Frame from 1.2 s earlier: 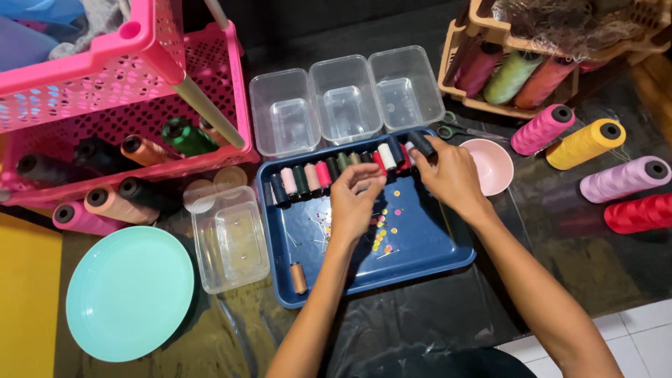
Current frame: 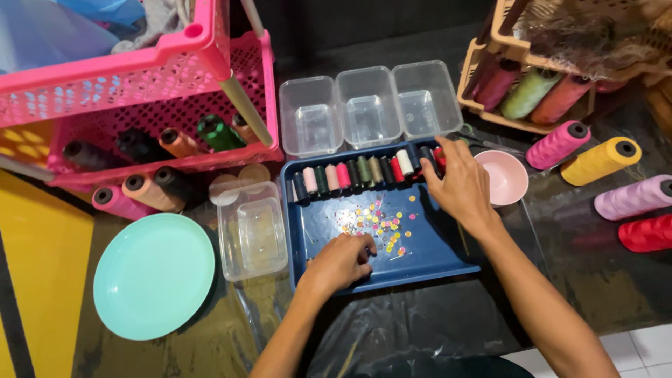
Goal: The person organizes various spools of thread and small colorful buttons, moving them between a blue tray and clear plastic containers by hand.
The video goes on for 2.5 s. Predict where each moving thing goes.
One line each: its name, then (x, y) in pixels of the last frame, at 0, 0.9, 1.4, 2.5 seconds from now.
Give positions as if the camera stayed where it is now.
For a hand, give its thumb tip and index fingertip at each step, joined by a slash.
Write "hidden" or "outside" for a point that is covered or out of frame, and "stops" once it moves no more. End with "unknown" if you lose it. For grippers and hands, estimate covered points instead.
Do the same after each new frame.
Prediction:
maroon thread spool: (362, 255) (343, 246) (369, 179) (377, 164)
left hand: (367, 266)/(370, 251) (323, 264)/(323, 247) (317, 278)/(321, 255) (318, 267)/(321, 241)
right hand: (424, 159)/(438, 138) (345, 256)/(344, 242) (357, 193)/(355, 171) (388, 175)/(392, 155)

